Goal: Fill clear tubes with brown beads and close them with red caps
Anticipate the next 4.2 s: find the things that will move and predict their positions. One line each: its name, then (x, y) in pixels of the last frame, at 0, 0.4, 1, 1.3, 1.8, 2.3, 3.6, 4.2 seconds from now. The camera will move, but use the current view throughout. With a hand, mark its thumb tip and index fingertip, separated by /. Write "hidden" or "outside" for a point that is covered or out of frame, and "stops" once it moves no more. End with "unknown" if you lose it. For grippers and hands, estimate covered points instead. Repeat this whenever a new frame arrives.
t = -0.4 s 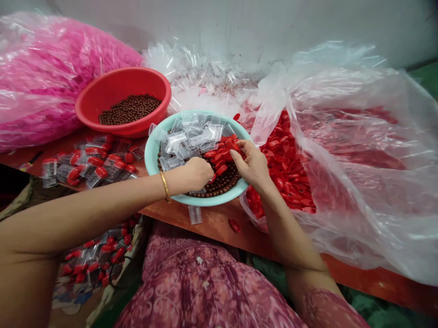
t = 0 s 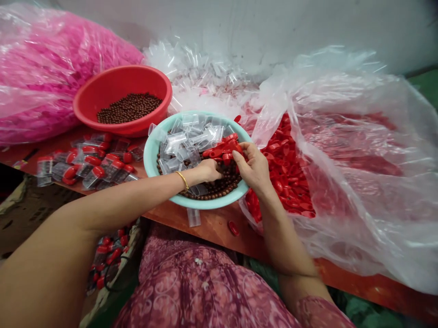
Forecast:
clear tube of brown beads: hidden (218, 160) (224, 160) (227, 160) (208, 162) (198, 169) (193, 175) (202, 187)
red cap: (237, 149) (240, 148) (238, 148) (240, 148) (238, 146) (213, 160) (208, 168) (217, 184)
left hand: (220, 177)/(220, 178) (221, 170)/(223, 165) (223, 179)/(220, 180) (229, 165)/(228, 163) (214, 175)/(219, 162) (206, 178)/(208, 168) (207, 182)/(202, 181) (207, 195)/(205, 193)
right hand: (233, 152)/(234, 149) (234, 151)/(234, 148) (234, 152)/(235, 149) (237, 150)/(236, 147) (236, 151)/(236, 148) (206, 168)/(206, 163) (208, 179)/(198, 161) (197, 149)/(188, 144)

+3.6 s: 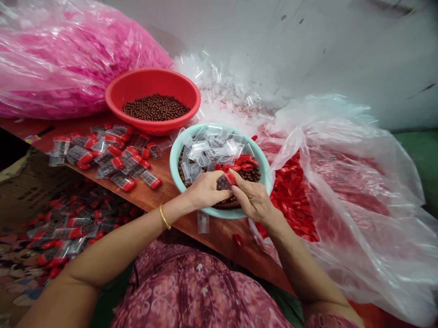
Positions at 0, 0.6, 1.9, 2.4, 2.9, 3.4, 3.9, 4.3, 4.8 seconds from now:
clear tube of brown beads: (223, 183) (229, 196) (105, 185) stops
red cap: (231, 179) (236, 195) (110, 174) stops
clear tube of brown beads: hidden hidden hidden (228, 196) (233, 190) (239, 182) (246, 173) (225, 173) (223, 174)
red cap: hidden hidden (233, 169) (249, 159) (253, 154) (270, 153) (264, 155) (250, 167) (250, 170)
left hand: (232, 192)/(225, 190) (229, 204)/(225, 202) (215, 190)/(210, 194) (226, 197)/(222, 196) (232, 199)/(225, 203) (240, 184)/(240, 181) (251, 185)/(252, 176) (236, 185)/(233, 174) (230, 183)/(231, 174)
right hand: (234, 189)/(225, 170) (233, 161)/(215, 152) (231, 175)/(233, 176) (246, 167)/(244, 171) (252, 163)/(244, 156) (265, 161)/(263, 157) (259, 163)/(258, 162) (249, 169)/(248, 170) (241, 174)/(239, 175)

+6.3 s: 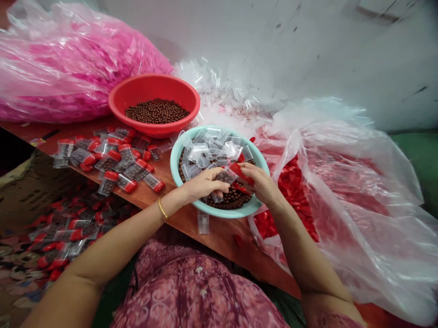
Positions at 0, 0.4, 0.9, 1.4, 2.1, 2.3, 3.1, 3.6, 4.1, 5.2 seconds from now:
clear tube of brown beads: (227, 177) (227, 176) (222, 175) (225, 183) (226, 196) (196, 175) (101, 176) stops
red cap: (237, 169) (236, 166) (230, 169) (235, 180) (234, 195) (204, 169) (115, 174) stops
clear tube of brown beads: hidden hidden hidden hidden hidden hidden (222, 192) hidden hidden (227, 178)
red cap: hidden hidden hidden hidden hidden hidden hidden hidden (246, 165) (257, 163)
left hand: (230, 187)/(229, 182) (229, 187)/(229, 183) (231, 184)/(228, 180) (233, 197)/(225, 192) (226, 203)/(226, 200) (202, 183)/(199, 178) (227, 195)/(212, 191) (235, 189)/(229, 189) (231, 190)/(228, 188) (230, 185)/(231, 178)
right hand: (238, 168)/(235, 171) (236, 172)/(233, 166) (234, 181)/(226, 163) (242, 186)/(229, 175) (233, 155)/(211, 144) (249, 155)/(230, 156) (243, 180)/(239, 172) (239, 172)/(239, 168) (245, 166)/(241, 162) (254, 165)/(255, 164)

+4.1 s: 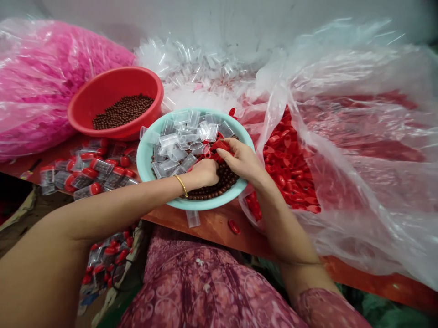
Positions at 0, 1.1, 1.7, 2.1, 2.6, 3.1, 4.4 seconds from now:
clear tube of brown beads: hidden (199, 168) (194, 168) (192, 170) (200, 176) (199, 186) hidden
red cap: (220, 148) (225, 143) (197, 157) (196, 161) (207, 172) (207, 185) hidden
left hand: (214, 178)/(214, 175) (202, 175)/(204, 166) (201, 176)/(204, 169) (199, 179)/(197, 176) (205, 188)/(199, 184) (209, 192)/(205, 186) (202, 180)/(207, 178)
right hand: (217, 149)/(216, 145) (221, 147)/(225, 145) (201, 163)/(191, 153) (200, 169)/(192, 153) (206, 138)/(195, 154) (187, 145)/(173, 144) (212, 152)/(214, 153)

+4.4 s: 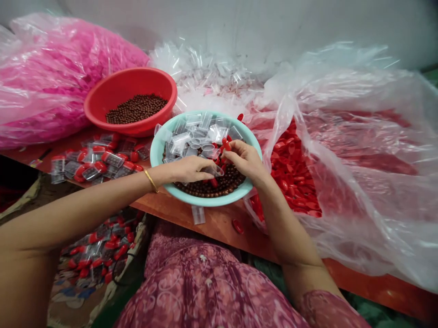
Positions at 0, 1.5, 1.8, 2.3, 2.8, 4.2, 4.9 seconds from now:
clear tube of brown beads: (214, 169) (212, 158) (211, 162) (211, 163) (210, 164) (202, 157) (158, 147)
red cap: (227, 146) (238, 137) (225, 146) (222, 153) (227, 138) (210, 151) (161, 136)
left hand: (211, 178)/(216, 177) (216, 173)/(218, 162) (214, 175)/(213, 170) (211, 174)/(211, 170) (212, 174)/(209, 170) (207, 161)/(203, 168) (155, 147)/(159, 150)
right hand: (224, 153)/(224, 154) (234, 145)/(233, 147) (217, 155)/(215, 155) (218, 160)/(216, 157) (220, 147)/(217, 148) (201, 161)/(202, 147) (218, 161)/(217, 150)

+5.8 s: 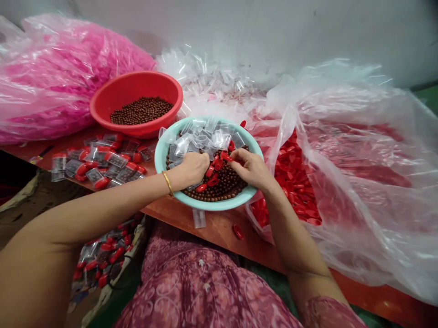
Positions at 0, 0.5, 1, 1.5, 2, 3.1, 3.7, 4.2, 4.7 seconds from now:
clear tube of brown beads: (211, 169) (227, 172) (224, 165) (220, 157) (216, 168) (211, 169) (209, 167) (206, 164) (202, 157)
red cap: (225, 157) (245, 146) (245, 146) (244, 144) (233, 150) (208, 153) (208, 152) (214, 157) (209, 150)
left hand: (199, 165)/(201, 162) (225, 181)/(220, 186) (212, 172)/(210, 173) (224, 164)/(226, 160) (220, 180)/(219, 173) (212, 176)/(216, 172) (216, 176)/(210, 181) (212, 167)/(209, 172) (204, 160)/(203, 164)
right hand: (230, 163)/(230, 163) (242, 153)/(244, 153) (241, 154)/(244, 153) (242, 153)/(244, 151) (228, 162)/(224, 154) (213, 157)/(204, 153) (215, 158)/(203, 146) (202, 178)/(209, 154) (204, 172)/(207, 151)

